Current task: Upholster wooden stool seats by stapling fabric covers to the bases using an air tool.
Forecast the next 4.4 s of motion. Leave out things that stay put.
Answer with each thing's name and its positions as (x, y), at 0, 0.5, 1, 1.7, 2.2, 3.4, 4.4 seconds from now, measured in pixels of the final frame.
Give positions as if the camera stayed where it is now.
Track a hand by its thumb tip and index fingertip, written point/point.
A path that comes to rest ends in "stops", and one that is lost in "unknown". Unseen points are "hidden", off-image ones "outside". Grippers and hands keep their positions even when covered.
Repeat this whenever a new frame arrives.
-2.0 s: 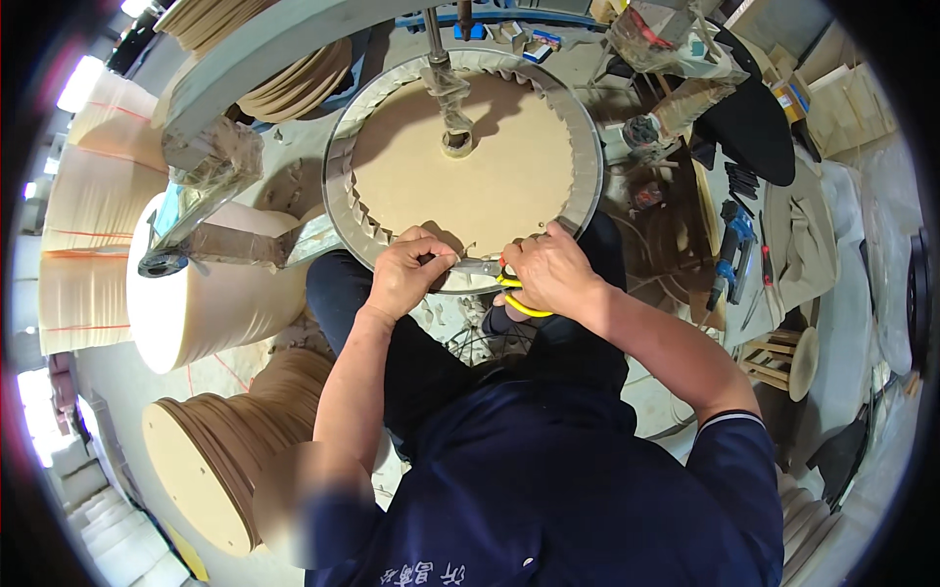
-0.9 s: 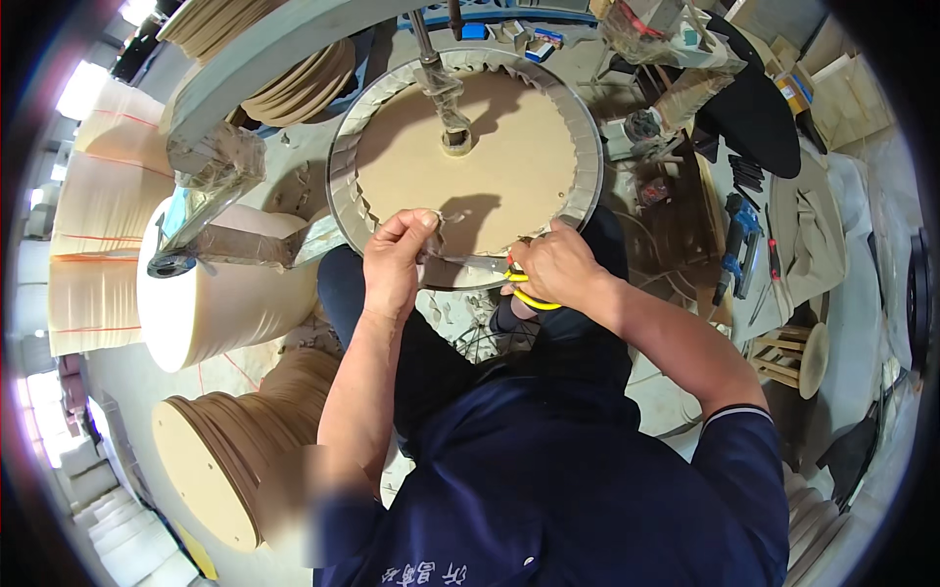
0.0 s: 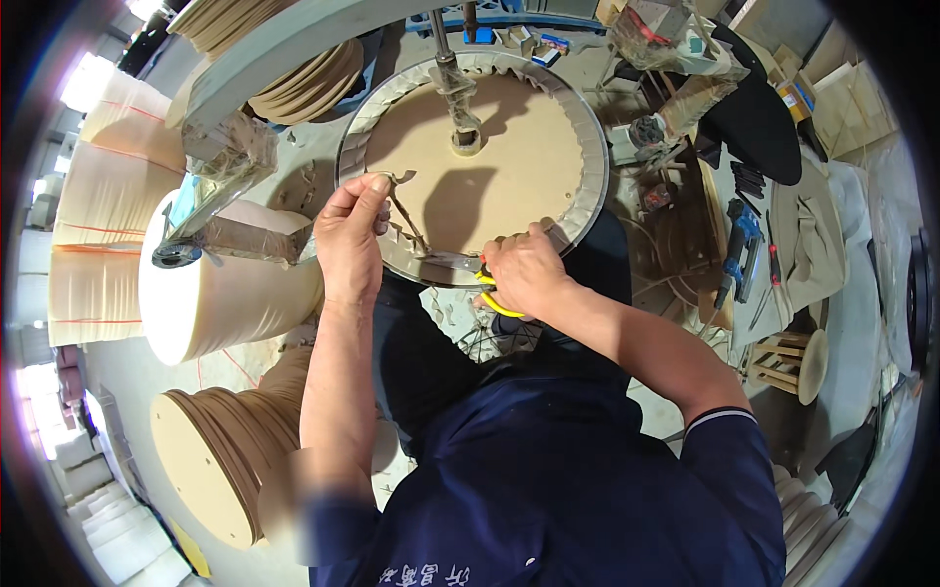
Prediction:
yellow and red handled scissors: (480, 273) (461, 272) (504, 272) (502, 279) (473, 275) (475, 267) (539, 261)
beige fabric strip: (404, 214) (352, 199) (379, 207) (417, 169) (362, 167) (232, 146) hidden
left hand: (377, 180)/(382, 178) (299, 168)/(304, 160) (328, 156)/(339, 147) (354, 84)/(366, 74) (265, 84)/(282, 63) (93, 158)/(103, 133) (448, 260)/(445, 240)
right hand: (482, 295)/(505, 259) (463, 290)/(485, 268) (506, 298)/(524, 262) (506, 302)/(527, 269) (487, 286)/(501, 266) (481, 286)/(500, 266) (548, 285)/(561, 252)

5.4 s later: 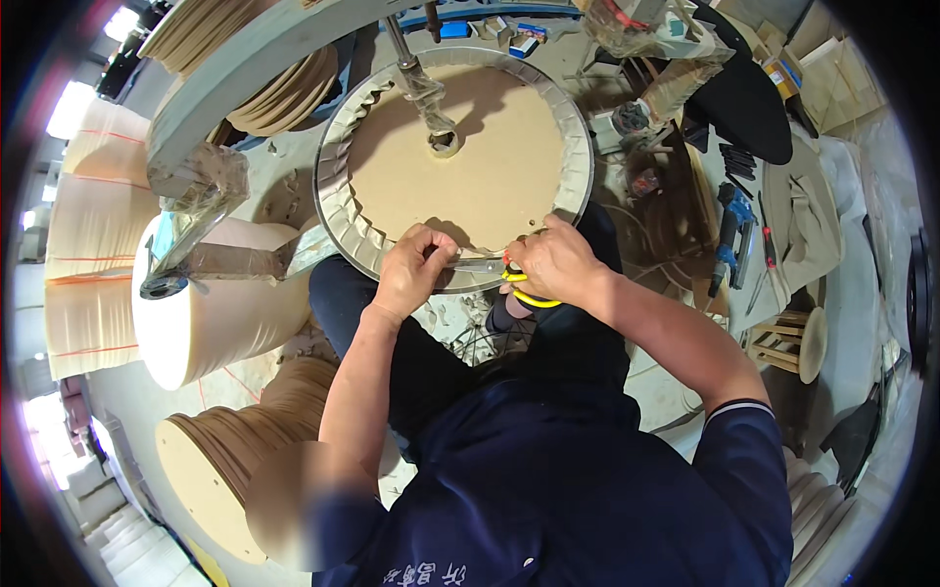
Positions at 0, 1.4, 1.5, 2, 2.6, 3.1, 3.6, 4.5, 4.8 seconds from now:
yellow and red handled scissors: (505, 270) (486, 278) (485, 278) (465, 274) (491, 269) (515, 267) (496, 273) (492, 269) (519, 263)
long beige fabric strip: (451, 260) (430, 225) (419, 218) (389, 205) (391, 204) (434, 180) (405, 142) (262, 230) (337, 278)
left hand: (451, 250)/(444, 249) (418, 193)/(426, 195) (406, 184)/(414, 184) (366, 152)/(376, 153) (343, 144)/(359, 140) (374, 98)/(395, 87) (287, 47)/(314, 20) (62, 240)/(70, 214) (215, 298)/(215, 296)
right hand: (510, 289)/(525, 259) (486, 301)/(505, 261) (491, 308)/(510, 268) (465, 290)/(492, 264) (491, 298)/(513, 259) (519, 292)/(536, 256) (498, 296)/(520, 258) (493, 290)/(509, 256) (516, 290)/(532, 252)

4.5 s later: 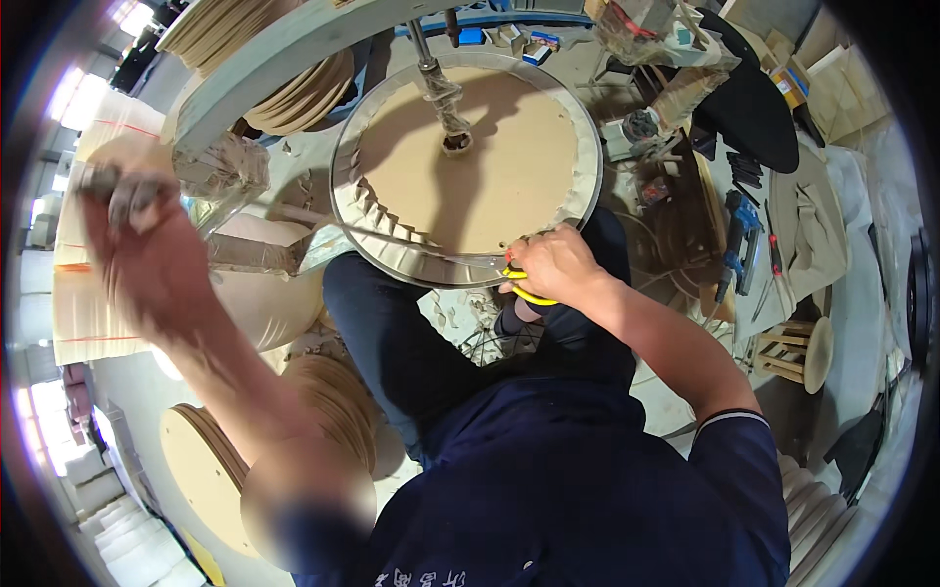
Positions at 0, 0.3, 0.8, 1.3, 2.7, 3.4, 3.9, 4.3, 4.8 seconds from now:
yellow and red handled scissors: (505, 269) (532, 263) (542, 258) (536, 261) (487, 270) (518, 265) (527, 264) (512, 268) (498, 272)
long beige fabric strip: (286, 214) (352, 272) (383, 263) (383, 260) (405, 195) (433, 180) (439, 146) (383, 110) (304, 102)
left hand: (86, 207)/(97, 182) (231, 284)/(231, 284) (468, 257)/(470, 239) (469, 248)/(465, 243) (381, 176)/(390, 170) (404, 172)/(413, 163) (391, 136)/(407, 123) (299, 100)/(328, 76) (188, 93)/(213, 54)
right hand: (506, 289)/(523, 257) (528, 290)/(545, 254) (542, 287)/(557, 250) (536, 283)/(554, 248) (482, 295)/(509, 263) (512, 294)/(534, 255) (527, 285)/(542, 246) (514, 293)/(530, 256) (497, 290)/(517, 264)

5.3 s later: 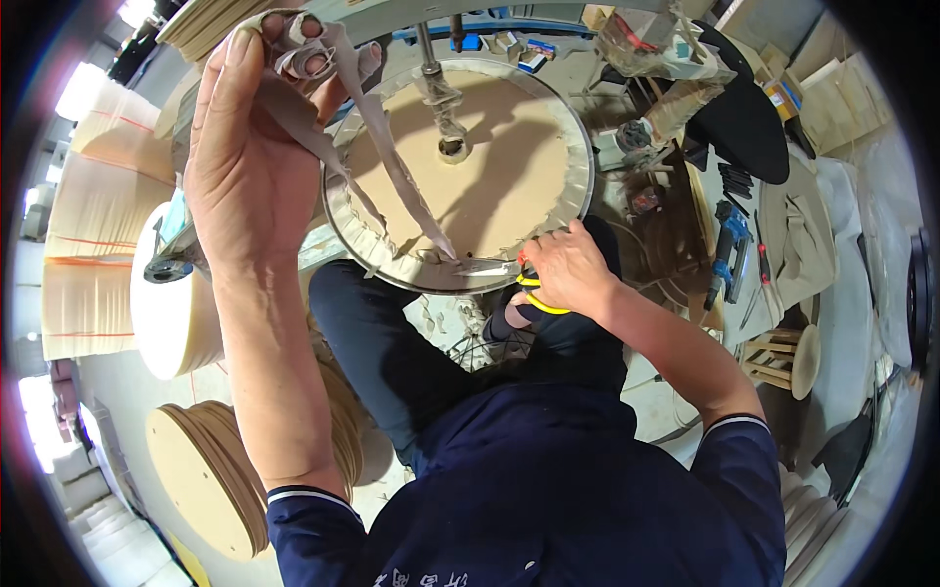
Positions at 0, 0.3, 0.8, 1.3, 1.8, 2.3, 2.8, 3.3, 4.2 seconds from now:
yellow and red handled scissors: (520, 271) (524, 271) (497, 276) (484, 274) (488, 304) (560, 315) (587, 306) (679, 301) (739, 315)
long beige fabric strip: (352, 95) (374, 88) (323, 102) (270, 109) (170, 209) (270, 297) hidden hidden hidden
left hand: (218, 71)/(257, 32) (224, 49)/(274, 7) (139, 43)/(173, 0) unknown
right hand: (518, 303)/(539, 259) (524, 296)/(545, 253) (495, 295)/(517, 258) (480, 299)/(509, 271) (481, 324)/(511, 294) (544, 327)/(579, 317) (567, 305)/(598, 314) (677, 308)/(682, 312) (744, 250)/(751, 247)

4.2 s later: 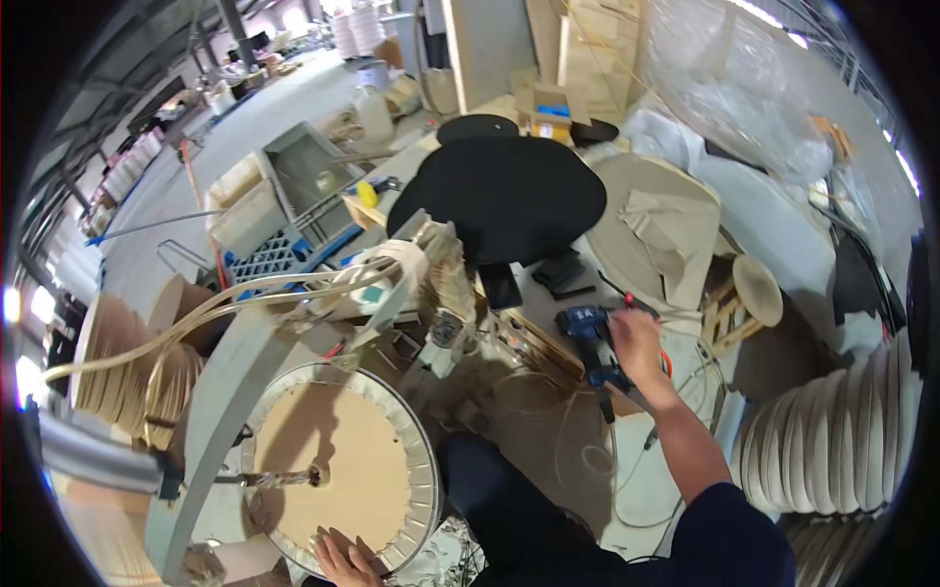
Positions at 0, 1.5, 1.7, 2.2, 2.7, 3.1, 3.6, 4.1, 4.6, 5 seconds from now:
round black fabric cover: (502, 197) (497, 200) (510, 190) (550, 153) (550, 304) (522, 460) (544, 479) (481, 560) (357, 581) (388, 563)
left hand: (356, 546)/(327, 532) (390, 546)/(358, 531) (393, 540)/(361, 524) (390, 538)/(361, 522) (394, 533)/(365, 521) (406, 549)/(384, 538) (412, 553)/(408, 551) (439, 552)/(430, 545) (340, 577)/(353, 553) (349, 565)/(353, 557)
right hand: (615, 325)/(619, 318) (516, 236)/(523, 233) (524, 228)/(537, 228) (604, 172)/(609, 169) (691, 308)/(688, 306) (691, 432)/(685, 429) (715, 393)/(707, 396) (623, 512)/(637, 499) outside (406, 566)/(405, 555)

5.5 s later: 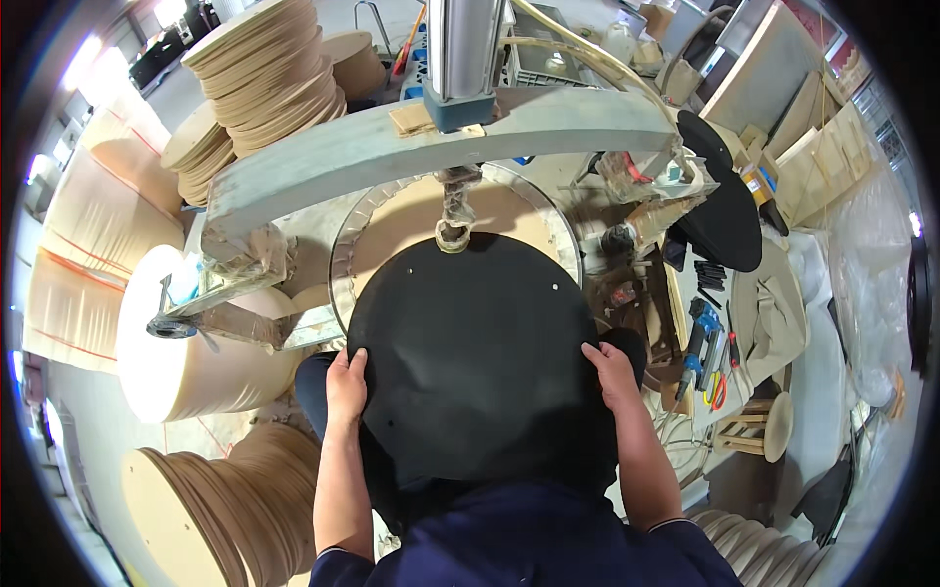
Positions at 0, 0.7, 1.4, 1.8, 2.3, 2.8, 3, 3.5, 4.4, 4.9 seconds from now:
round black fabric cover: (477, 374) (424, 291) (437, 309) (457, 306) (460, 288) (454, 285) (455, 284) (454, 278) (454, 286) (458, 285)
left hand: (361, 348)/(369, 340) (368, 370)/(358, 350) (402, 395)/(400, 377) (358, 346)/(365, 339) (354, 304)/(356, 307) (349, 302)/(342, 309) (352, 298)/(345, 305) (333, 293)/(327, 297) (342, 293)/(336, 299) (347, 287)/(339, 294)
right hand: (583, 346)/(581, 348) (557, 340)/(552, 352) (555, 334)/(554, 348) (571, 318)/(580, 328) (574, 290)/(578, 310) (563, 292)/(581, 315) (562, 295)/(576, 313) (570, 271)/(574, 284) (574, 271)/(583, 281) (578, 274)/(589, 278)

